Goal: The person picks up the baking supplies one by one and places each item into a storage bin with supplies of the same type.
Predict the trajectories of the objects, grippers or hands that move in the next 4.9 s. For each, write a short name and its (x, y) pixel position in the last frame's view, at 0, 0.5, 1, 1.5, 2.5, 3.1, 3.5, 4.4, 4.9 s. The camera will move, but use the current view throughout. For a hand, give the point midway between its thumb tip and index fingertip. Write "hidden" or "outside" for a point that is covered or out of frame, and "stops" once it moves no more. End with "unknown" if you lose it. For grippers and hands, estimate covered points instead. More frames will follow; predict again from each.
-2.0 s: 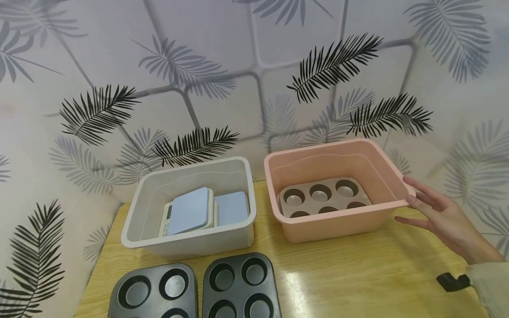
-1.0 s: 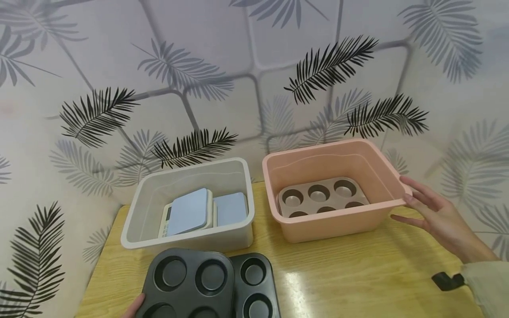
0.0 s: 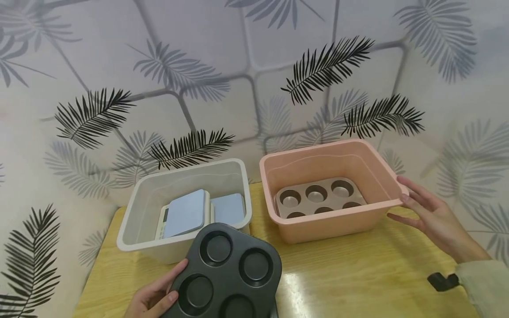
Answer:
dark six-cup muffin tin: (221, 290) (228, 283) (239, 265) (252, 249) (287, 212) (296, 189) (307, 174) (321, 170) (325, 182)
left hand: (188, 266) (199, 247) (215, 227) (228, 212) (272, 173) (284, 151) (297, 138) (316, 138) (320, 148)

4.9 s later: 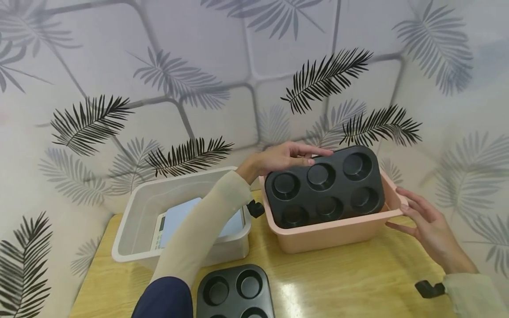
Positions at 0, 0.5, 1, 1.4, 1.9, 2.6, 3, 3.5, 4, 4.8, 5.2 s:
dark six-cup muffin tin: (324, 192) (316, 211) stops
left hand: (319, 158) (311, 149) (299, 162) (292, 166) (282, 178) (269, 197) (264, 211) (257, 226) (248, 248) (239, 279) (225, 283)

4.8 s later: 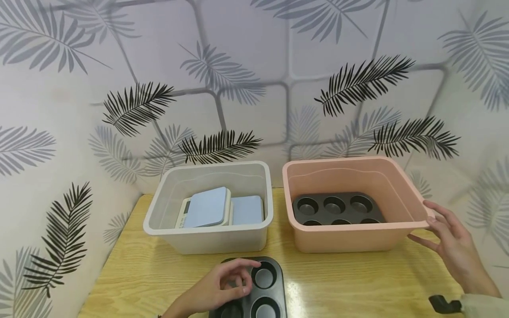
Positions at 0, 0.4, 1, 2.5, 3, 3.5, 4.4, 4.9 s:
dark six-cup muffin tin: (250, 299) (250, 299) (250, 299) (248, 294) (248, 294) (244, 291) (237, 287) (241, 288)
left hand: (256, 268) (241, 271) (227, 275) (220, 288) (219, 284) (212, 280) (203, 269) (205, 270)

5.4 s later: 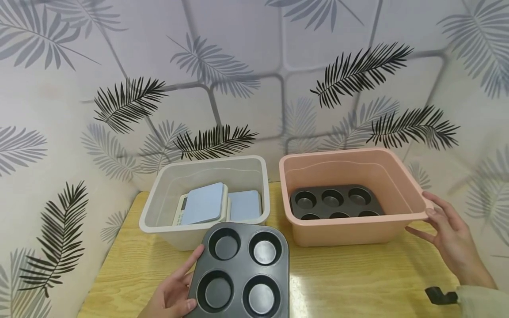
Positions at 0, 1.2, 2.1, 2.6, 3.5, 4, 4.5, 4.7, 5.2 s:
dark six-cup muffin tin: (240, 283) (271, 234) (298, 197) (312, 176) (327, 155) (336, 169) (347, 192) (348, 199) (337, 204)
left hand: (205, 263) (244, 199) (273, 169) (286, 150) (308, 129) (324, 142) (342, 163) (345, 171) (332, 161)

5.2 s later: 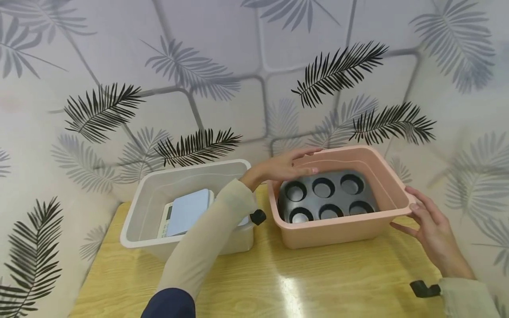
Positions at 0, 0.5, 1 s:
left hand: (317, 161) (307, 162) (296, 166)

